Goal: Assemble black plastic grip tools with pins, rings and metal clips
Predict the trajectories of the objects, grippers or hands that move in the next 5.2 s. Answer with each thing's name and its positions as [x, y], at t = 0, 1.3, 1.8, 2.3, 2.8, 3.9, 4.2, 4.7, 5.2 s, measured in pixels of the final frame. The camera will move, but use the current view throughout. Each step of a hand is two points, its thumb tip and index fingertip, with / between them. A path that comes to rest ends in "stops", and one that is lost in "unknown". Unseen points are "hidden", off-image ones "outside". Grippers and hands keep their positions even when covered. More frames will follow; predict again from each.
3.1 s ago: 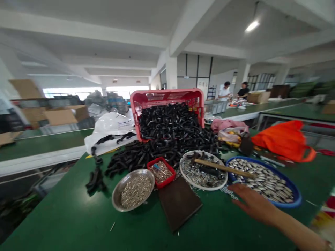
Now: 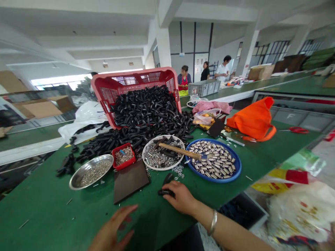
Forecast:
black plastic grip body: [166, 192] [161, 171] [138, 174] [126, 173] [127, 173] [123, 181] [124, 183] [124, 178] [125, 178]
silver metal clip: hidden [182, 161] [147, 167] [133, 170] [139, 164] [126, 164] [131, 166] [125, 163] [127, 166]
left hand: [141, 217]/[143, 198] [168, 172]/[167, 173] [144, 170]/[147, 172] [133, 169]/[136, 171] [133, 170]/[134, 171] [125, 171]/[131, 173] [128, 168]/[132, 175] [125, 167]/[127, 170] [125, 167]/[128, 170]
right hand: [165, 199]/[161, 192] [183, 157]/[183, 155] [144, 169]/[148, 162] [133, 169]/[132, 169] [135, 167]/[138, 164] [125, 164]/[125, 163] [129, 164]/[130, 164] [164, 161]/[163, 163] [164, 158]/[166, 159]

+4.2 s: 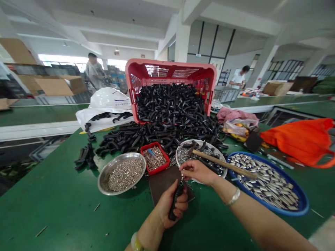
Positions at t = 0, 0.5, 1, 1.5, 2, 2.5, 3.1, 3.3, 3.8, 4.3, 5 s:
black plastic grip body: [176, 199] [169, 190] [171, 190] [172, 191] [172, 192] [171, 192] [163, 191] [165, 190] [164, 190] [165, 190] [162, 183]
silver metal clip: [182, 177] [168, 170] [171, 174] [174, 174] [171, 175] [171, 175] [164, 173] [165, 173] [165, 173] [167, 174] [162, 169]
short silver valve rod: hidden hidden hidden hidden hidden hidden hidden hidden hidden [179, 167] [166, 185]
left hand: [178, 180]/[185, 190] [168, 175]/[172, 179] [168, 175]/[172, 180] [170, 176]/[176, 180] [169, 175]/[174, 177] [169, 175]/[174, 178] [162, 171]/[167, 174] [162, 171]/[166, 174] [163, 170]/[167, 174] [165, 172]/[169, 175] [160, 184]/[166, 183]
right hand: [180, 175]/[178, 174] [209, 174]/[206, 175] [204, 168]/[205, 170] [180, 176]/[178, 171] [173, 175]/[173, 175] [173, 178]/[170, 172] [193, 152]/[197, 152] [210, 149]/[211, 146] [210, 154]/[212, 152] [187, 164]/[184, 162] [164, 190]/[166, 187]

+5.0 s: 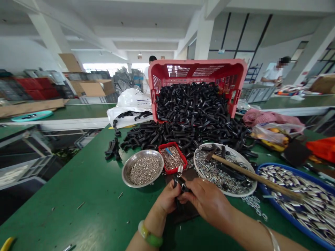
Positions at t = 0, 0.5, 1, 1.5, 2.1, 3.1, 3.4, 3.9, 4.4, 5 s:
black plastic grip body: [180, 185] [180, 178] [175, 173] [174, 176] [177, 178] [175, 188] stops
wooden-handled hammer: [245, 172] [245, 172] [245, 172] [245, 172] [245, 172] [245, 172] [245, 172] hidden hidden [224, 184]
silver metal clip: [180, 170] [180, 167] hidden hidden hidden [183, 181] [186, 183] stops
left hand: [179, 185]/[184, 186] [184, 175]/[184, 179] [180, 169]/[180, 172] [178, 169]/[178, 175] [181, 170]/[180, 178] [181, 201]/[176, 186] [182, 193]/[175, 175] [172, 157]/[170, 158] [172, 166]/[172, 167] [179, 175]/[176, 177]
right hand: [184, 193]/[185, 190] [190, 179]/[187, 177] [184, 166]/[183, 178] [181, 169]/[184, 183] [185, 170]/[187, 180] [183, 186]/[181, 181] [198, 180]/[196, 176] unknown

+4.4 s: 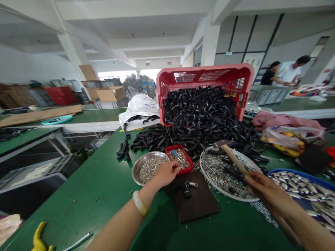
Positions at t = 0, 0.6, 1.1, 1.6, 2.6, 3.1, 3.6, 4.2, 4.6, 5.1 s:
black plastic grip body: [181, 188] [181, 188] [185, 190] [183, 185] [193, 186] [194, 193] [190, 196] [191, 196] [195, 196] [193, 199]
wooden-handled hammer: hidden [230, 186] [220, 191] [212, 176] [251, 172] stops
black plastic trigger lever: hidden hidden hidden hidden hidden [125, 158] [112, 177] [182, 197] [185, 190] [190, 186]
silver metal clip: [193, 185] [193, 185] [194, 185] [193, 184] [196, 180] [198, 179] [196, 178] [192, 182] [196, 182] [195, 186]
left hand: [179, 168]/[179, 169] [185, 176]/[182, 178] [188, 185]/[183, 180] [190, 197]/[181, 181] [196, 194]/[187, 182] [131, 159]/[129, 157] [113, 168]/[105, 155] [178, 169]/[183, 178] [182, 163]/[186, 173] [187, 170]/[191, 181]

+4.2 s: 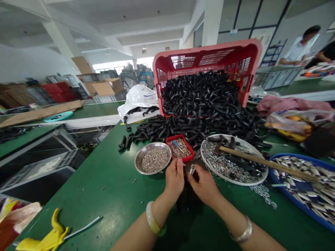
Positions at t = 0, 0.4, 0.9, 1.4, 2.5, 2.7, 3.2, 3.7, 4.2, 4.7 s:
black plastic grip body: [192, 183] [196, 182] [193, 184] [195, 192] [195, 182] [193, 181] [190, 184] stops
black plastic trigger lever: [181, 184] [184, 177] [189, 173] [191, 180] [188, 165] [187, 164] [186, 170] stops
silver metal clip: [192, 169] [196, 169] [195, 173] [195, 176] [201, 177] stops
thin metal pin: hidden hidden hidden hidden hidden hidden hidden [175, 147] [183, 160] [181, 166]
left hand: [178, 158]/[183, 166] [182, 152]/[186, 161] [187, 158]/[192, 169] [191, 163]/[198, 169] [204, 198]/[195, 167] [201, 190]/[192, 165] [178, 154]/[177, 154] [175, 148]/[174, 147] [185, 159]/[185, 159] [194, 173]/[191, 165]
right hand: [188, 172]/[191, 175] [191, 172]/[194, 176] [192, 176]/[192, 181] [193, 180]/[193, 183] [185, 149]/[185, 151] [179, 149]/[180, 146] [188, 150]/[188, 151] [198, 155]/[198, 157] [209, 172]/[205, 173] [208, 174]/[203, 176]

